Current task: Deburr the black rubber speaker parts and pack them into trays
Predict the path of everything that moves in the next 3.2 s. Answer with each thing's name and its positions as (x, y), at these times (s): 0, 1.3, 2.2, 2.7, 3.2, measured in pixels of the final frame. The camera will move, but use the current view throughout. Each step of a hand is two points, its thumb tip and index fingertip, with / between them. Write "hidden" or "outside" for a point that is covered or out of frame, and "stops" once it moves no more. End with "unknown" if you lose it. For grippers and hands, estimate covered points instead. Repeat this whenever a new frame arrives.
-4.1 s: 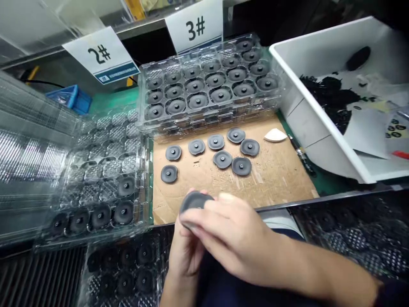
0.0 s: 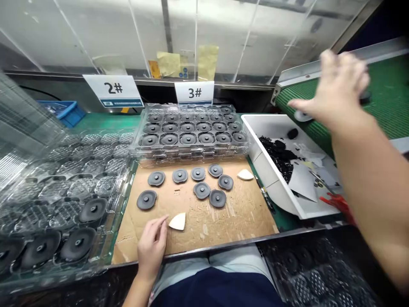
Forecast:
black rubber speaker disc: hidden (138, 240) (189, 235) (195, 239) (175, 256)
white triangular pad: (178, 222) (168, 237) (194, 246) (202, 220) (156, 234)
left hand: (166, 225)/(168, 217) (124, 251)/(135, 228) (190, 241)/(189, 218) (185, 247)/(192, 222) (161, 251)/(182, 231)
right hand: (311, 84)/(319, 77) (171, 236)/(164, 233) (196, 240)/(183, 237) (205, 232)/(192, 231) (174, 224)/(159, 226)

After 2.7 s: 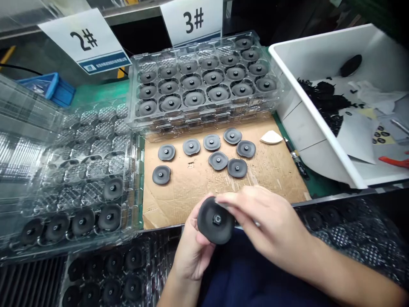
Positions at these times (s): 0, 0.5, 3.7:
black rubber speaker disc: (216, 220) (197, 237) (213, 223)
white triangular pad: (224, 204) (171, 223) (209, 192)
left hand: (206, 235)/(210, 199) (180, 238)/(201, 208) (218, 235)/(208, 203)
right hand: (229, 218)/(212, 216) (189, 211)/(172, 213) (222, 195)/(204, 199)

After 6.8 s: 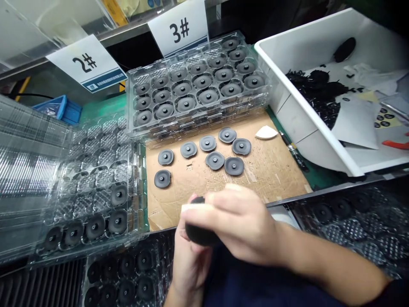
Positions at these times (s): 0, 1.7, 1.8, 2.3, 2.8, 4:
black rubber speaker disc: (201, 223) (198, 223) (201, 236) (172, 228) (190, 216) outside
white triangular pad: (190, 209) (181, 253) (182, 207) (197, 192) stops
left hand: (201, 233)/(193, 198) (196, 224)/(207, 221) (199, 229)/(214, 220) (149, 235)/(168, 197) (203, 231)/(151, 202) outside
right hand: (214, 203)/(195, 200) (192, 245)/(175, 256) (189, 207)/(169, 214) (195, 197)/(196, 194) (217, 207)/(206, 193) (213, 211)/(225, 217)

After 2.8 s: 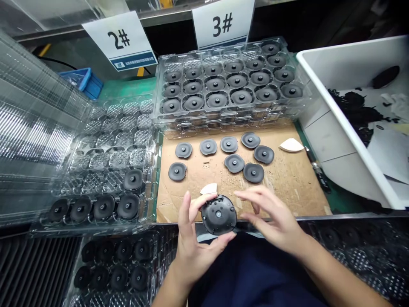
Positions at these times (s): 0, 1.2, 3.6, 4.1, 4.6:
black rubber speaker disc: (219, 215) outside hidden hidden hidden
black rubber speaker disc: hidden hidden (271, 218) (224, 222) (184, 209)
white triangular pad: (209, 189) (209, 189) (209, 189) (209, 189) (215, 200)
left hand: (226, 233)/(183, 193) outside (272, 234)/(273, 202) (225, 238)/(217, 205) (171, 218)/(177, 196)
right hand: (243, 211)/(234, 194) (225, 213)/(235, 221) (270, 195)/(250, 205) (217, 190)/(203, 210) (212, 202)/(206, 200)

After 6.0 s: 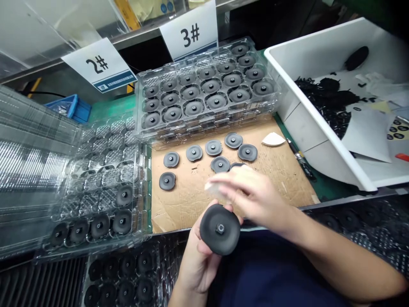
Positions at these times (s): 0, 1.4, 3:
black rubber speaker disc: (220, 229) (211, 230) (192, 238)
white triangular pad: (215, 190) (220, 183) hidden
left hand: (203, 244)/(212, 207) (193, 242)/(211, 204) (179, 234)/(191, 205)
right hand: (221, 193)/(207, 191) (225, 188)/(210, 186) (185, 218)/(169, 225)

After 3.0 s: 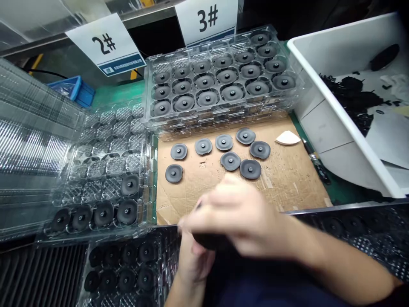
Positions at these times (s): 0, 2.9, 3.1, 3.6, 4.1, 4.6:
black rubber speaker disc: (210, 234) (207, 232) (193, 226) (205, 225) hidden hidden
white triangular pad: hidden (219, 193) (228, 210) (207, 247) (230, 206) (205, 216)
left hand: (197, 229)/(206, 200) (194, 253)/(202, 204) (175, 247)/(185, 202) (204, 242)/(200, 200) unknown
right hand: (209, 213)/(190, 220) (230, 197)/(212, 201) (231, 203)/(223, 202) (206, 250)/(191, 247) (256, 223)/(234, 216) (220, 212)/(199, 217)

